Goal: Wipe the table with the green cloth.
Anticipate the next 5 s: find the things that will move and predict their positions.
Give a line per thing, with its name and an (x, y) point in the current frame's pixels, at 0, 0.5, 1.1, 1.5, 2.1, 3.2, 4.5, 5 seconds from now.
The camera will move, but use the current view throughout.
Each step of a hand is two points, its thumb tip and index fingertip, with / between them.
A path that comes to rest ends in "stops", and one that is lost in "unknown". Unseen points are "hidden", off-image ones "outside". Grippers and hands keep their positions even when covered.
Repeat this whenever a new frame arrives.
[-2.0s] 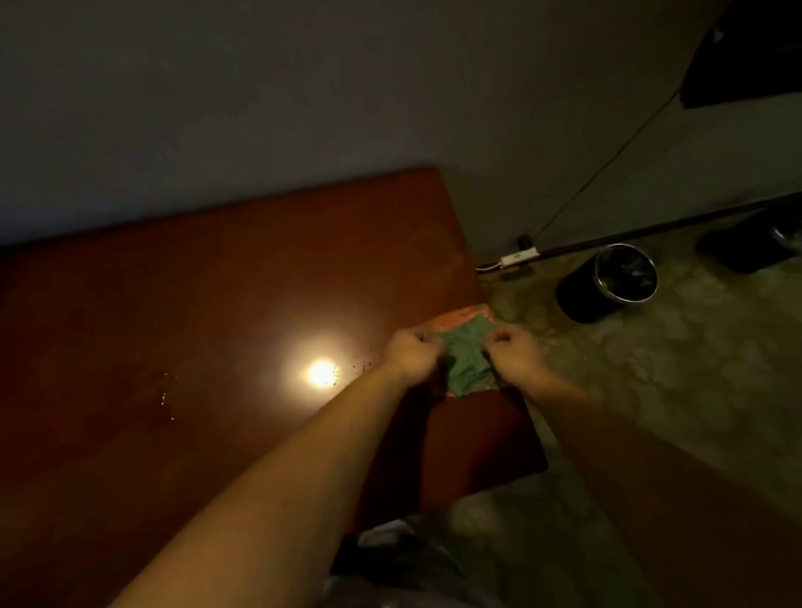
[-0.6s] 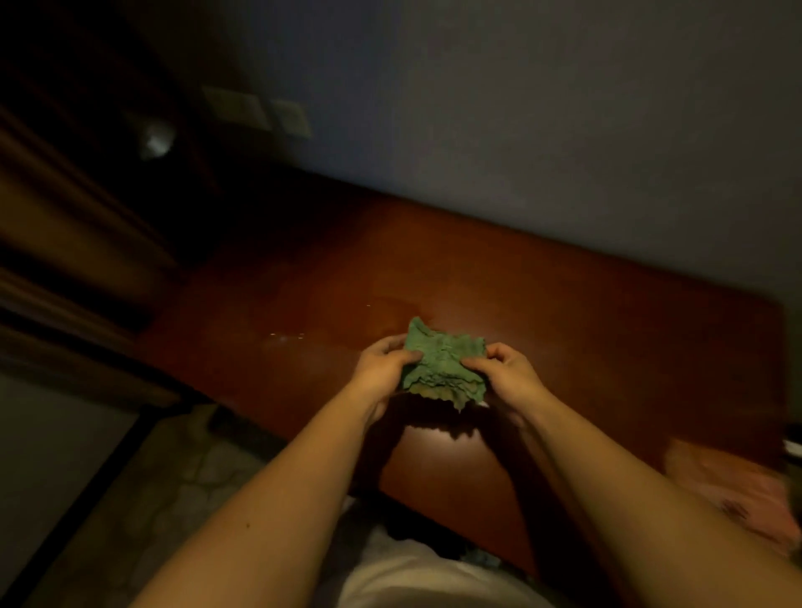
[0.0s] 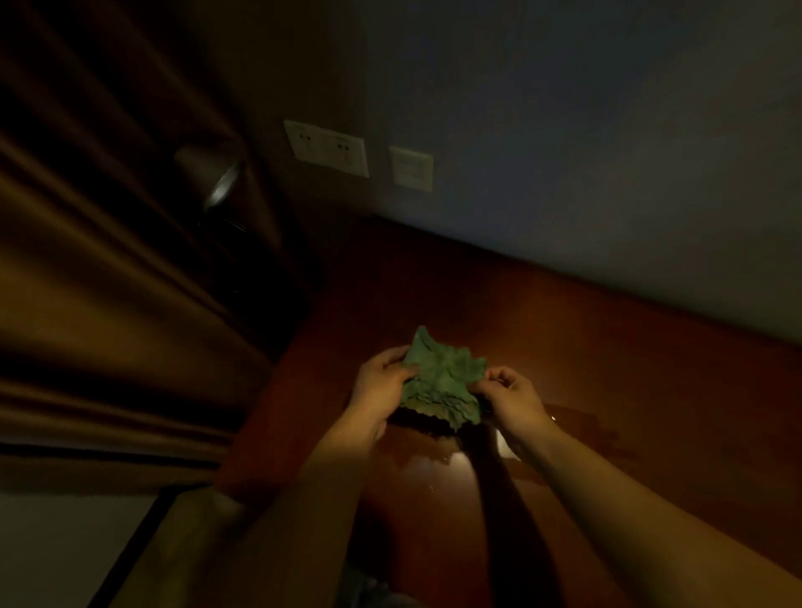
green cloth: (441, 379) (379, 282) (372, 250) (378, 241) (370, 240) (359, 272) (369, 249) (354, 295)
left hand: (419, 366)/(415, 348) (359, 272)/(359, 260) (358, 272)/(369, 245) (367, 235)/(365, 214) (366, 238)/(366, 214) (347, 280)/(356, 254) (352, 259)/(362, 236) (343, 303)/(350, 269)
right hand: (470, 389)/(477, 388) (400, 283)/(404, 279) (381, 275)/(377, 241) (381, 246)/(381, 227) (376, 237)/(376, 218) (367, 280)/(360, 264) (380, 260)/(377, 251) (361, 309)/(359, 293)

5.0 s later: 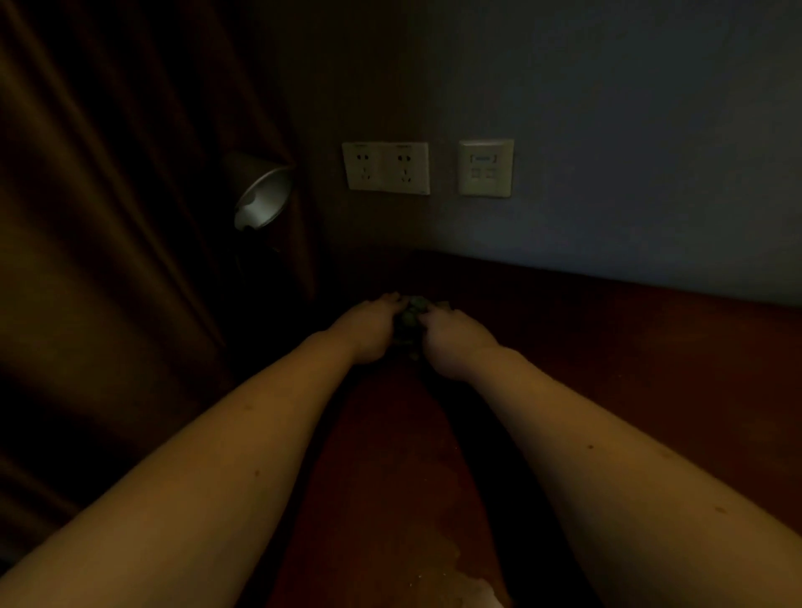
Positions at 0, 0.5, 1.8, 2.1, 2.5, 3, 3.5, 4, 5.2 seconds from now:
green cloth: (410, 322) (404, 320) (384, 348) (374, 343) (369, 347) (356, 365) (348, 394) (329, 425) (304, 446)
left hand: (395, 334)/(406, 291) (390, 320)/(400, 286) (364, 348)/(378, 331) (359, 342)/(372, 328) (352, 340)/(366, 327) (340, 361)/(353, 345) (327, 391)/(343, 372) (306, 417)/(324, 396) (287, 441)/(306, 419)
right hand: (421, 338)/(418, 321) (418, 329)/(410, 322) (401, 355)/(396, 347) (394, 346)/(390, 340) (382, 348)/(379, 341) (375, 367)/(371, 369) (364, 402)/(361, 392) (348, 434)/(341, 418) (336, 457)/(332, 453)

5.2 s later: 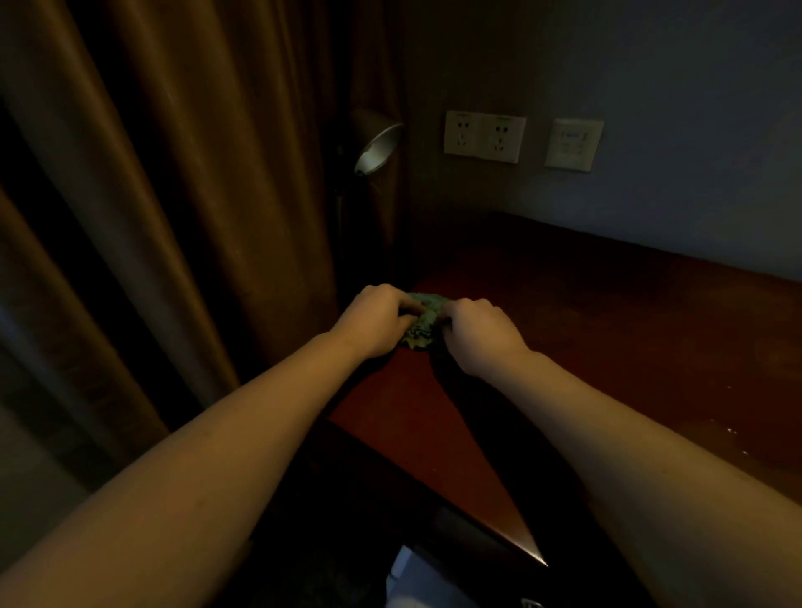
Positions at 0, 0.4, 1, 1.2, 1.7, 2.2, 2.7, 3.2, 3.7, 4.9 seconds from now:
green cloth: (425, 320) (417, 329) (398, 351) (398, 338) (386, 347) (377, 363) (368, 388) (358, 400) (353, 412) (491, 487)
left hand: (414, 314)/(424, 304) (407, 323)/(418, 312) (385, 349)/(398, 335) (388, 335)/(398, 325) (380, 342)/(384, 331) (366, 360)/(370, 346) (356, 385)/(361, 368) (343, 398)/(349, 379) (339, 411)/(346, 390) (468, 487)/(482, 454)
right hand: (451, 327)/(444, 328) (448, 336)/(444, 339) (428, 357)/(419, 360) (423, 343)/(414, 340) (398, 352)/(395, 345) (396, 372)/(388, 357) (389, 397)/(380, 375) (378, 411)/(372, 387) (374, 417)/(370, 398) (514, 515)/(503, 471)

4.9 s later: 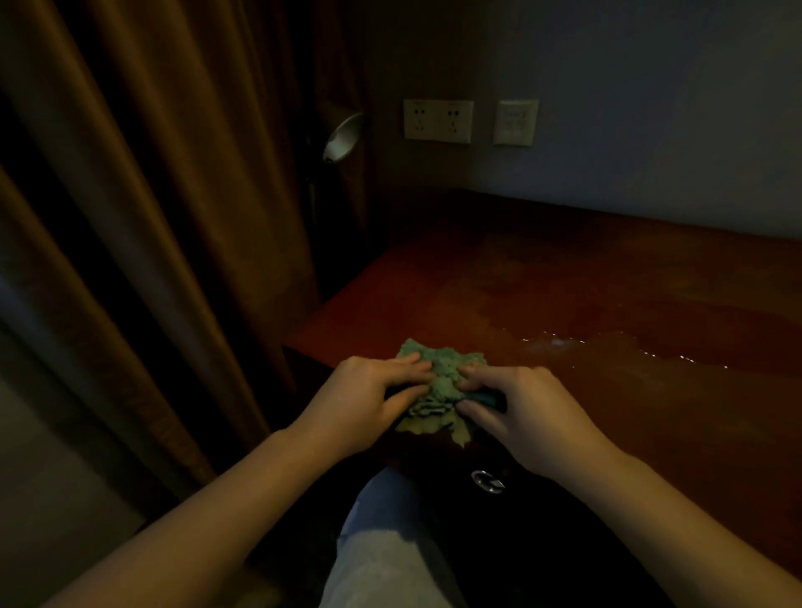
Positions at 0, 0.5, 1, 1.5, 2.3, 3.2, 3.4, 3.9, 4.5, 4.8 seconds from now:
green cloth: (441, 389) (443, 365) (453, 339) (454, 313) (469, 313) (485, 312) (487, 291) (491, 285) (490, 287) (489, 272)
left hand: (423, 390)/(435, 368) (429, 362)/(438, 345) (444, 334)/(447, 322) (447, 301)/(449, 294) (459, 305)/(464, 296) (474, 304)/(477, 296) (477, 286)/(478, 279) (482, 279)/(483, 267) (480, 280)/(480, 271) (482, 267)/(482, 258)
right hand: (457, 402)/(451, 376) (459, 376)/(448, 356) (469, 347)/(461, 331) (467, 316)/(462, 305) (484, 315)/(477, 302) (503, 316)/(496, 305) (497, 288)/(494, 283) (497, 288)/(503, 281) (503, 289)/(502, 286) (500, 275)/(502, 272)

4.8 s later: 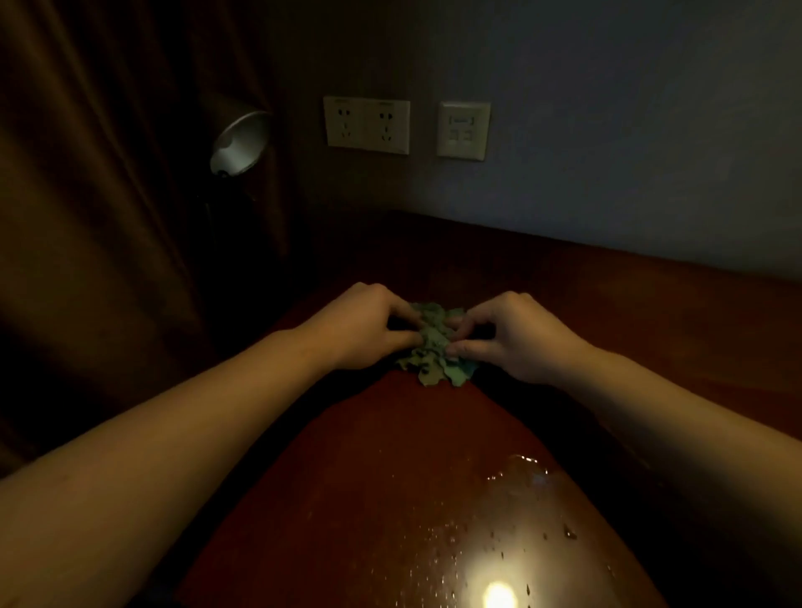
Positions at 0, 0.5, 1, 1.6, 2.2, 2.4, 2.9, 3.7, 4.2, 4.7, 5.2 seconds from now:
green cloth: (435, 343) (436, 331) (443, 319) (446, 282) (452, 286) (455, 269) (453, 259) (457, 235) (482, 231) (510, 258) (514, 263)
left hand: (424, 338)/(424, 319) (424, 325)/(428, 313) (430, 310)/(434, 301) (437, 276)/(437, 267) (439, 283)/(442, 273) (447, 262)/(445, 256) (442, 257)/(442, 249) (447, 230)/(448, 226) (473, 230)/(472, 225) (500, 253)/(500, 248) (503, 254)/(504, 249)
right hand: (449, 351)/(453, 344) (451, 339)/(454, 334) (458, 323)/(460, 317) (456, 281)/(460, 277) (464, 290)/(466, 286) (463, 270)/(467, 269) (458, 262)/(467, 261) (465, 232)/(463, 224) (492, 232)/(490, 226) (526, 258)/(519, 249) (527, 260)/(521, 251)

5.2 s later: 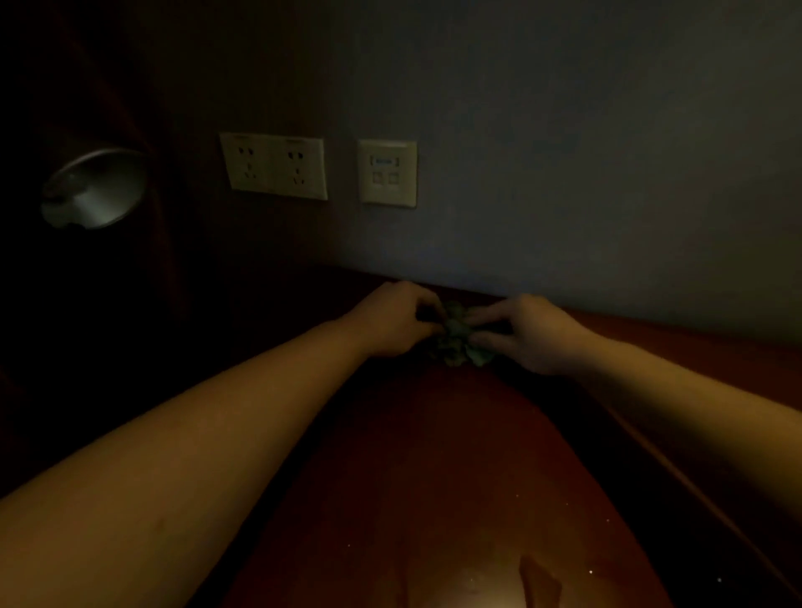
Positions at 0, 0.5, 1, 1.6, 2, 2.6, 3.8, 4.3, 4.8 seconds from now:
green cloth: (456, 335) (461, 335) (456, 348) (452, 343) (455, 351) (455, 408) (440, 430) (433, 476) (425, 548)
left hand: (442, 324)/(444, 316) (448, 329)/(449, 319) (446, 342)/(447, 330) (442, 341)/(441, 328) (444, 344)/(442, 331) (434, 405)/(439, 385) (428, 425)/(430, 400) (418, 471)/(417, 446) (413, 538)/(410, 500)
right hand: (472, 333)/(464, 318) (473, 336)/(469, 320) (471, 350)/(461, 332) (466, 343)/(460, 325) (470, 352)/(464, 334) (483, 419)/(467, 393) (462, 431)/(448, 410) (453, 482)/(437, 447) (444, 560)/(430, 508)

